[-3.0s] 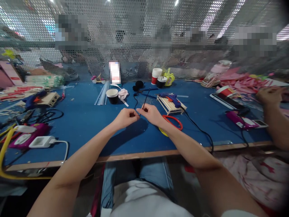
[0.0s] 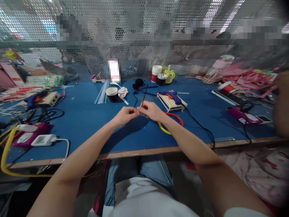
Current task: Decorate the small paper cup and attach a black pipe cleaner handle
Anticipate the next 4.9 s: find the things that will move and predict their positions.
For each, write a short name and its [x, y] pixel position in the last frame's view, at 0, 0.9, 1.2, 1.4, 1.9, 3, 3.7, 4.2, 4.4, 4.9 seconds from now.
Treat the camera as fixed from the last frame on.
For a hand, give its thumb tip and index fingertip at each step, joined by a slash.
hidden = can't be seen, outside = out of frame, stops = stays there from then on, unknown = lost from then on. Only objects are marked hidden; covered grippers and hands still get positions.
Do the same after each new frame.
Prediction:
black pipe cleaner: [144, 98] [146, 97] [146, 99] [143, 97] [144, 99] [144, 97] [145, 98] [143, 99] [141, 99] [130, 91]
left hand: [141, 113]/[138, 117] [141, 114]/[138, 117] [140, 115]/[138, 117] [141, 114]/[138, 117] [140, 115]/[137, 117] [141, 115]/[138, 117] [140, 115]/[138, 117] [140, 113]/[139, 117] [141, 114]/[138, 118] [136, 105]/[136, 107]

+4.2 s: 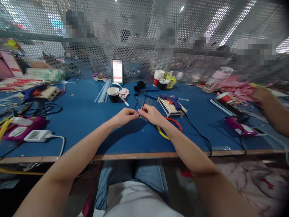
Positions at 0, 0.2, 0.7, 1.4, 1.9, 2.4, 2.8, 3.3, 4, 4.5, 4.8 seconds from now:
black pipe cleaner: [145, 101] [143, 101] [132, 93] [125, 97] [123, 98] [122, 98] [122, 99] [123, 98] [123, 100] stops
blue hot glue gun: [173, 101] [173, 101] [173, 101] [173, 101] [173, 101] [173, 101] [171, 98] [159, 89] [151, 105] stops
left hand: [140, 115]/[139, 119] [141, 117]/[138, 120] [137, 107]/[137, 109] [136, 105]/[134, 106] [136, 106]/[134, 107] [134, 105]/[133, 106] [135, 107]/[133, 107] [136, 104]/[134, 105] [134, 107]/[133, 108] stops
right hand: [138, 110]/[142, 114] [137, 112]/[141, 115] [137, 110]/[138, 112] [138, 108]/[139, 111] [137, 110]/[139, 112] [170, 97]/[171, 97] [172, 103]/[176, 103] [161, 101]/[162, 104] [152, 114]/[154, 117] stops

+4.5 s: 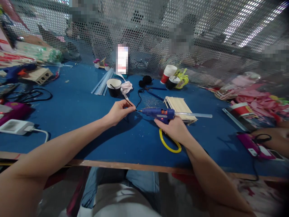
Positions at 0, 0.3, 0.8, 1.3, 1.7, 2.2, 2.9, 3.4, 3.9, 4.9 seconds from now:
black pipe cleaner: [124, 97] [124, 97] [124, 97] [124, 97] [124, 97] [123, 96] [122, 94] [122, 91] [122, 96] [138, 106]
blue hot glue gun: [160, 114] [159, 114] [159, 114] [161, 113] [160, 114] [162, 112] [169, 106] [167, 106] [180, 103] [186, 109]
left hand: [136, 108]/[134, 109] [136, 107]/[134, 108] [136, 107]/[134, 107] [136, 106]/[134, 107] [136, 106]/[134, 107] [137, 105]/[134, 106] [135, 103]/[132, 103] [138, 101]/[135, 102] [136, 107]/[134, 107] [142, 124]/[142, 124]
right hand: [156, 120]/[160, 123] [156, 119]/[159, 123] [156, 119]/[160, 123] [157, 119]/[160, 123] [157, 119]/[161, 124] [157, 119]/[161, 126] [164, 114]/[166, 114] [165, 111]/[169, 115] [179, 103]/[183, 106] [140, 127]/[142, 119]

